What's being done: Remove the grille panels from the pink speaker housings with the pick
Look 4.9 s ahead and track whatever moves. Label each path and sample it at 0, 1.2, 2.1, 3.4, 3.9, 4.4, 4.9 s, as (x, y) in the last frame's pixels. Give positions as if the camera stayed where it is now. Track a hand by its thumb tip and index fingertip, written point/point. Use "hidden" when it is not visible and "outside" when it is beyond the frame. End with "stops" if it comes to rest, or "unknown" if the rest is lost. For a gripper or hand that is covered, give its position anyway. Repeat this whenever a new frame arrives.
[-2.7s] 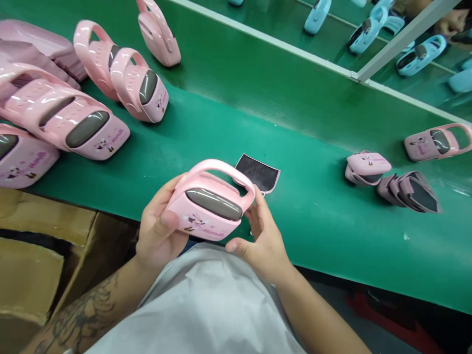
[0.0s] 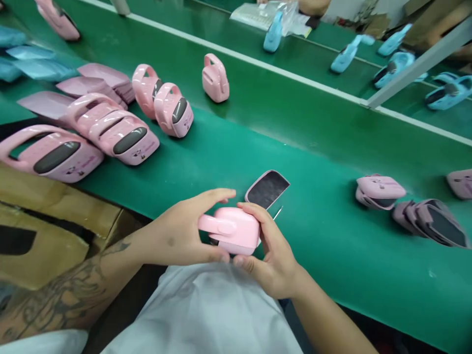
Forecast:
pink speaker with handle: (232, 230) (221, 222) (225, 222) (208, 206) (231, 204) (248, 202) (254, 189)
left hand: (224, 260)/(235, 196) (230, 252)/(234, 205) (218, 247)/(218, 195) (177, 201)/(198, 183) (201, 187)/(239, 189) (224, 183)/(256, 194) (228, 174)/(237, 177)
right hand: (233, 261)/(244, 207) (225, 241)/(227, 200) (245, 251)/(267, 203) (215, 234)/(244, 185) (204, 244)/(249, 201) (220, 239)/(271, 198) (250, 213)/(272, 182)

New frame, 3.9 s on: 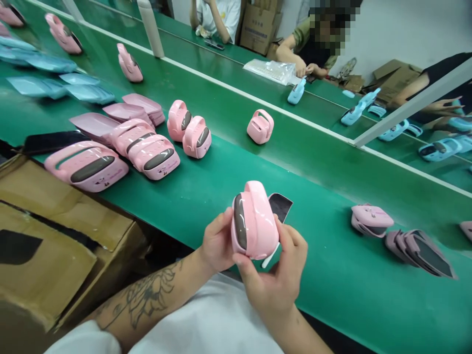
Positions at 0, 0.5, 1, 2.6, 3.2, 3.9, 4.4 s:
pink speaker with handle: (254, 221) (271, 220) (273, 209) (186, 166) stops
pink speaker with handle: (260, 127) (260, 127) (260, 127) (298, 162) (261, 158) (270, 166) (253, 187)
left hand: (232, 204)/(258, 208) (253, 203)/(274, 214) (255, 195)/(255, 198) unknown
right hand: (234, 256)/(275, 219) (250, 251)/(292, 218) (274, 230)/(286, 204) (305, 155)/(303, 158) (288, 185)/(285, 182) (286, 224)/(288, 229) (273, 217)/(272, 215)

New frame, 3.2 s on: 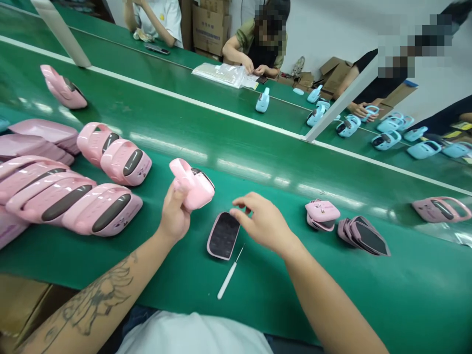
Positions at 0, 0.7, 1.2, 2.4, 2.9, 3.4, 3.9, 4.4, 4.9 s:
pink speaker with handle: (193, 186) (197, 197) (180, 226) (187, 192) (218, 181) (224, 193) (224, 199) (241, 197) (217, 223)
pink grille panel with black inside: (223, 235) (226, 230) (228, 230) (218, 232) (236, 227) (248, 202) (241, 206) (258, 201) (235, 230)
left hand: (189, 182)/(193, 170) (189, 189)/(203, 176) (160, 220)/(184, 201) (154, 181)/(195, 175) (211, 178)/(212, 170) (217, 183)/(226, 177) (226, 190)/(230, 181) (244, 241)/(231, 181) (229, 239)/(225, 191)
right hand: (232, 206)/(231, 202) (239, 246)/(243, 251) (221, 244)/(222, 240) (257, 241)/(252, 231) (266, 219)/(226, 213) (257, 197)/(249, 183) (248, 200)/(242, 186) (268, 200)/(239, 191) (230, 287)/(259, 207)

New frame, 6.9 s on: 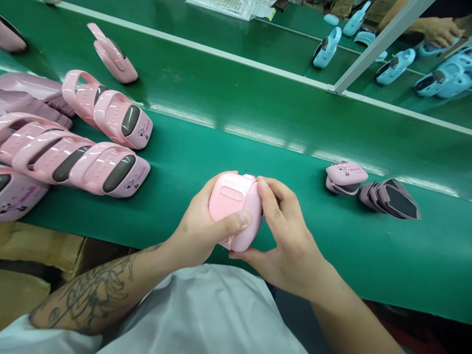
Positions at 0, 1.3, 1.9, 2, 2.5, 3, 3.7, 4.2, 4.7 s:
pink speaker with handle: (234, 209) (242, 210) (237, 213) (237, 213) (242, 212) (243, 209) (226, 199) (247, 182) (246, 194)
pink grille panel with black inside: (249, 218) (257, 219) (253, 224) (253, 224) (256, 223) (256, 217) (246, 209) (251, 205) (240, 215)
left hand: (254, 214)/(239, 177) (266, 216)/(246, 177) (262, 226)/(240, 178) (261, 227)/(240, 178) (266, 217)/(244, 176) (267, 215)/(244, 175) (257, 241)/(230, 169) (227, 233)/(227, 146) (240, 212)/(239, 160)
right hand: (233, 242)/(257, 179) (232, 260)/(270, 182) (231, 258)/(266, 195) (232, 258)/(263, 195) (227, 259)/(263, 188) (227, 252)/(264, 185) (220, 248)/(255, 204) (287, 195)/(259, 169) (266, 219)/(257, 175)

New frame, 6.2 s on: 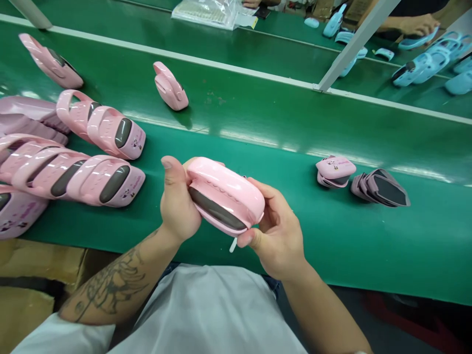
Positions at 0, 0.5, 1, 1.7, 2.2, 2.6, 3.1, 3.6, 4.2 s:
pink speaker with handle: (224, 196) (260, 181) (261, 166) (246, 170) (265, 181) (267, 175) (262, 179) (281, 238) (280, 248)
pink grille panel with black inside: hidden hidden hidden (243, 184) (269, 200) (283, 189) (281, 190) hidden hidden
left hand: (165, 146)/(216, 177) (209, 156)/(245, 157) unknown
right hand: (238, 243)/(246, 184) (332, 192)/(273, 162) (341, 167)/(276, 142) (329, 162)/(275, 138) (315, 164)/(277, 152) unknown

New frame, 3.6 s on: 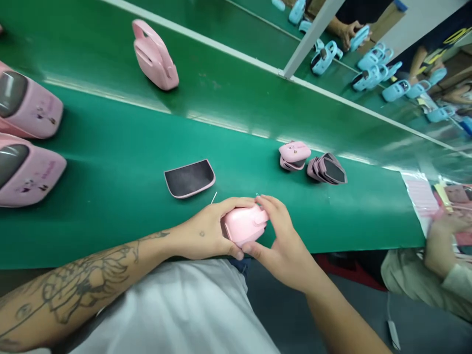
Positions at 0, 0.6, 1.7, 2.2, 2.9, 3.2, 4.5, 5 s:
pink speaker with handle: (245, 223) (247, 234) (260, 235) (271, 236) (248, 212) (241, 197) (287, 104) (287, 104)
pink speaker with handle: (156, 57) (156, 57) (156, 57) (156, 57) (156, 57) (156, 57) hidden (124, 110)
pink grille panel with black inside: hidden hidden hidden hidden (245, 206) (230, 194) hidden hidden
left hand: (246, 260)/(256, 205) (252, 262)/(253, 219) (261, 254)/(264, 194) (274, 234)/(284, 192) (254, 190)/(242, 179) (226, 157)/(231, 164) unknown
right hand: (242, 245)/(258, 199) (245, 246)/(227, 200) (249, 250)/(250, 203) (266, 232)/(264, 196) (254, 219)/(264, 199) (239, 209)/(270, 169) (206, 159)/(203, 158) (211, 166)/(209, 171)

